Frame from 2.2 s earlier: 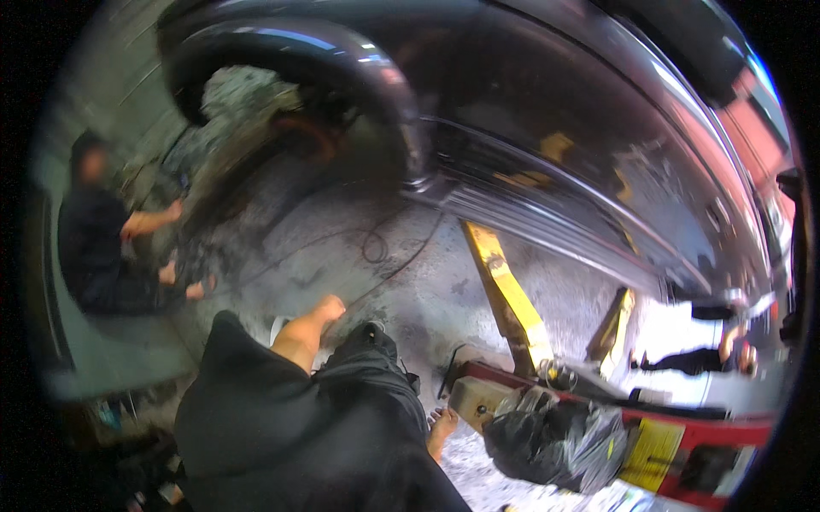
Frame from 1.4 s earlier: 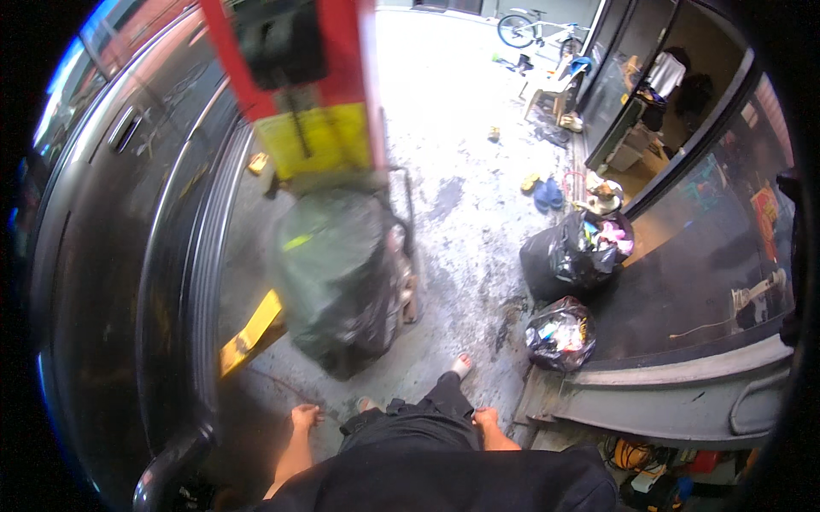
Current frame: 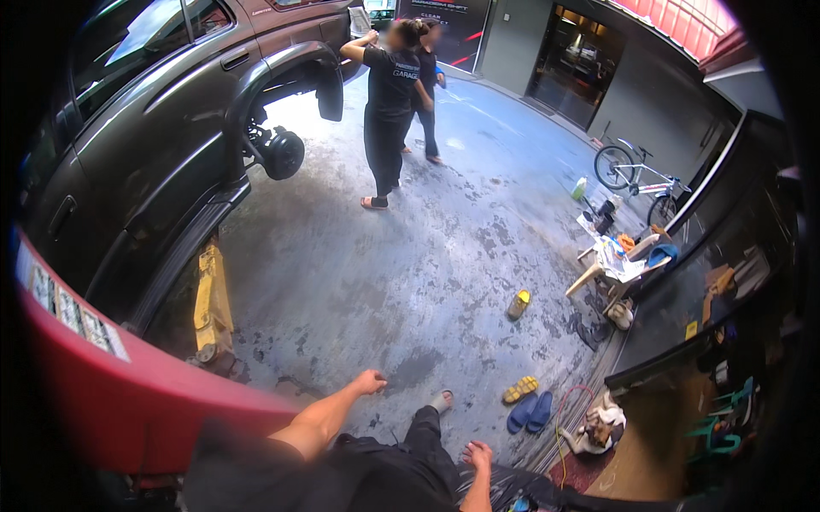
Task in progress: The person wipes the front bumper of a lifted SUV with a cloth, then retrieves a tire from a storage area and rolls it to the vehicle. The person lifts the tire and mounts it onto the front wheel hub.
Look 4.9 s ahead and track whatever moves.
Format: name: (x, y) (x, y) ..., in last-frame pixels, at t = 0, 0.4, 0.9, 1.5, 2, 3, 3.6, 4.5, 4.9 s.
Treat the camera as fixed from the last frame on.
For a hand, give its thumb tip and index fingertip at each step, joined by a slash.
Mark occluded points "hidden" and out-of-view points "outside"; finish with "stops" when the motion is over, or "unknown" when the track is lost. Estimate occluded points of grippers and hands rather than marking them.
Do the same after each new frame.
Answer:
left hand: (384, 384)/(382, 382) (467, 316)/(463, 313) (502, 233)/(497, 235) (484, 178)/(479, 181) (499, 146)/(497, 147) (523, 128)/(521, 130) (538, 136)/(535, 135) (597, 152)/(594, 153) (601, 149)/(598, 150)
right hand: (466, 445)/(470, 441) (503, 339)/(504, 336) (523, 299)/(520, 300) (515, 257)/(514, 260) (525, 183)/(525, 186) (541, 174)/(539, 175) (558, 179)/(557, 182) (638, 222)/(637, 225) (657, 230)/(658, 233)

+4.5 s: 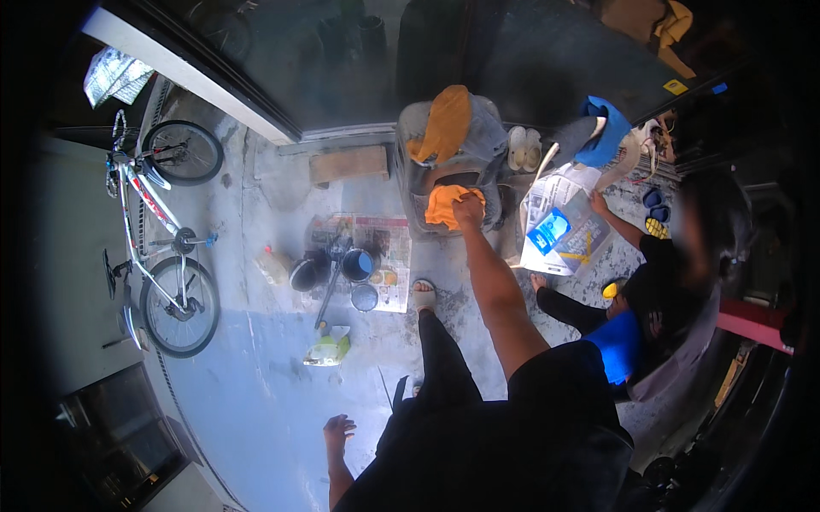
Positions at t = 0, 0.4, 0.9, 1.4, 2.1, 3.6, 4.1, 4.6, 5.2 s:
mustard-brown cloth: (443, 124) (445, 119) (463, 180) (472, 428) outside (700, 432) (721, 407) (689, 459) outside
left hand: (343, 416)/(346, 417) (332, 419)/(335, 421) (353, 330)/(350, 323) (449, 405)/(449, 395) (522, 508)/(541, 497) (692, 402)/(688, 404) (726, 371)/(724, 366) (701, 436)/(700, 435) outside
right hand: (451, 199)/(461, 198) (452, 132)/(462, 129) (481, 197)/(484, 193) (505, 452)/(512, 445) outside (713, 450)/(713, 449) (718, 434)/(717, 434) (675, 480)/(673, 482) outside

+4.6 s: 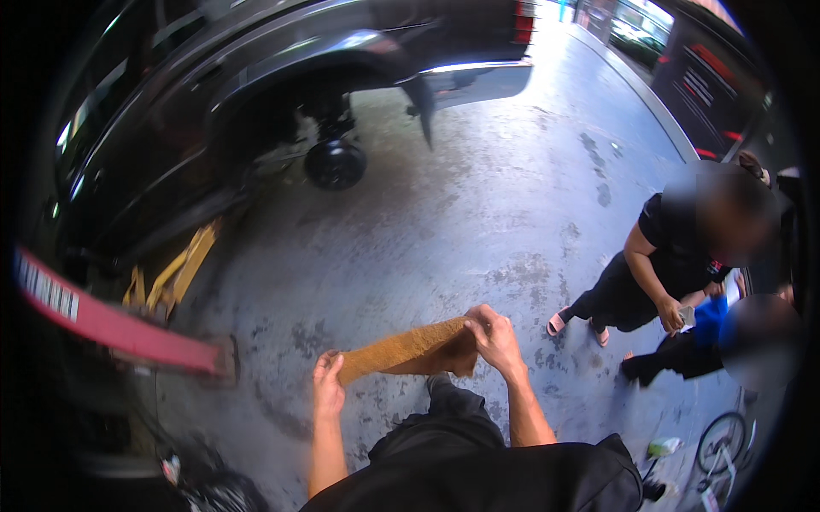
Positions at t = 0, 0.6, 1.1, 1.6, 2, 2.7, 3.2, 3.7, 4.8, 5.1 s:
mustard-brown cloth: (410, 352) (535, 186) (586, 119) (576, 78) (542, 54) (500, 21) (461, 9) (422, 6) (324, 20) (296, 24)
left hand: (339, 358)/(336, 351) (481, 169)/(476, 166) (560, 94)/(556, 92) (554, 63)/(549, 62) (522, 46)/(518, 45) (483, 17)/(480, 17) (447, 6)/(445, 7) (409, 7)/(407, 7) (316, 22)/(315, 22) (293, 27)/(291, 27)
right hand: (469, 321)/(470, 315) (585, 193)/(587, 190) (625, 140)/(625, 139) (600, 86)/(601, 86) (561, 55)/(561, 54) (514, 21)/(514, 20) (474, 6)/(473, 6) (431, 3)/(431, 3) (328, 16)/(327, 16) (299, 21)/(298, 21)

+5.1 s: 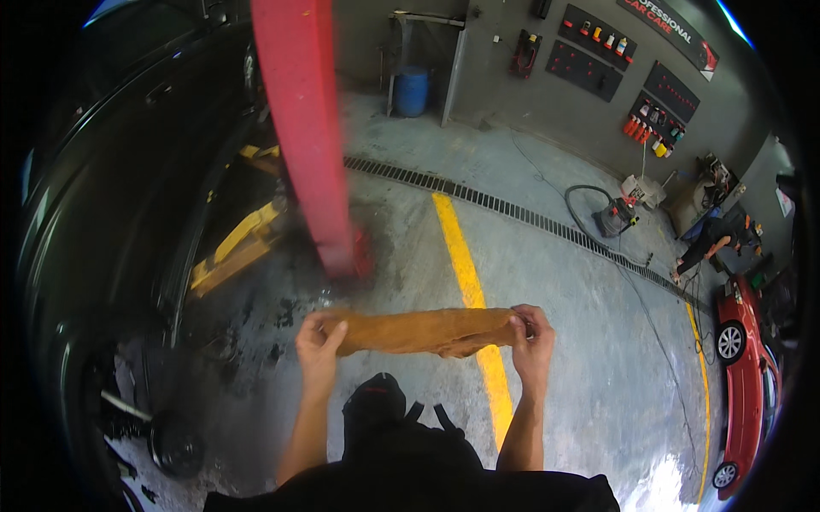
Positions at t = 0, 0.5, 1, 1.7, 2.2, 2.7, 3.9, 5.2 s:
mustard-brown cloth: (427, 332) (428, 142) (412, 73) (365, 45) (336, 32) (300, 22) (251, 32) (224, 60)
left hand: (344, 326)/(335, 317) (383, 124)/(379, 118) (381, 71)/(377, 68) (350, 41)/(345, 39) (325, 33)/(318, 31) (295, 21)/(286, 18) (254, 22)/(246, 26) (236, 56)/(233, 54)
right hand: (515, 318)/(515, 311) (488, 147)/(489, 145) (450, 71)/(450, 70) (391, 42)/(392, 41) (354, 27)/(354, 27) (305, 10)/(305, 10) (239, 26)/(237, 27) (213, 66)/(211, 66)

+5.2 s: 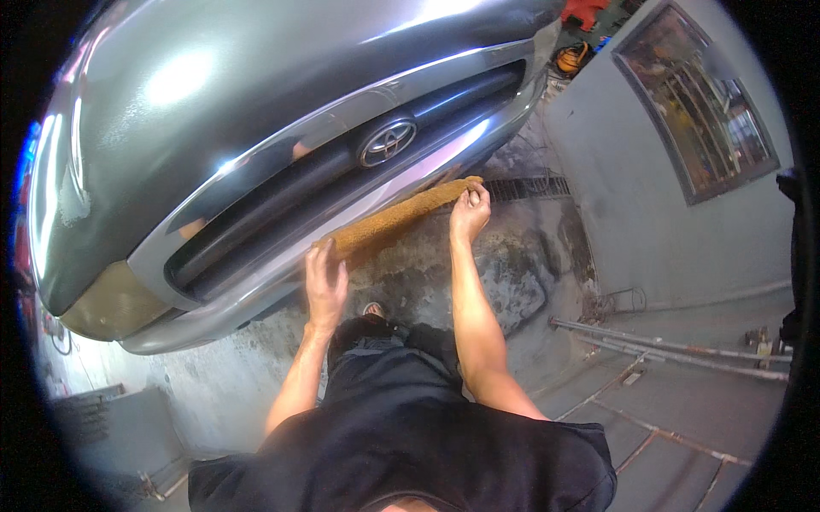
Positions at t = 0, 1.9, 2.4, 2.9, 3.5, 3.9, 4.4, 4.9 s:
mustard-brown cloth: (396, 216) (394, 240) stops
left hand: (342, 265)/(328, 240) (340, 264)/(329, 269) (335, 259)/(321, 270) (351, 259)/(333, 255) (353, 264)/(332, 253) (344, 263)/(329, 253) (346, 263)/(322, 256) (349, 267)/(334, 259)
right hand: (464, 189)/(471, 180) (433, 196)/(440, 187) (426, 225)/(432, 195) (434, 223)/(434, 194) (437, 221)/(435, 192) (438, 210)/(430, 185) stops

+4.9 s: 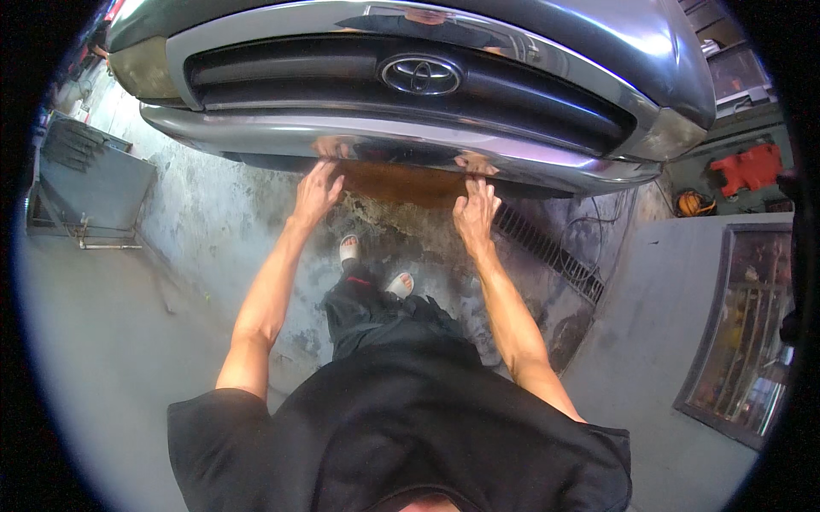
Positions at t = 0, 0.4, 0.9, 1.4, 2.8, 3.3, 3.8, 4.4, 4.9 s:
mustard-brown cloth: (402, 183) (401, 183) (401, 184) (398, 180) (405, 185) (405, 183) (403, 180) (409, 178) (433, 181)
left hand: (342, 178)/(337, 162) (337, 177)/(333, 161) (337, 175)/(330, 142) (331, 174)/(316, 151) (322, 196)/(351, 177) (324, 192)/(352, 174) (325, 196)/(353, 177) (332, 195)/(367, 179) (241, 272)/(266, 269)
right hand: (464, 198)/(469, 172) (463, 195)/(469, 173) (463, 191)/(487, 172) (446, 192)/(441, 185) (441, 200)/(439, 189) (439, 200)/(436, 188) (440, 198)/(433, 184) (430, 199)/(428, 183) (420, 196)/(422, 185)

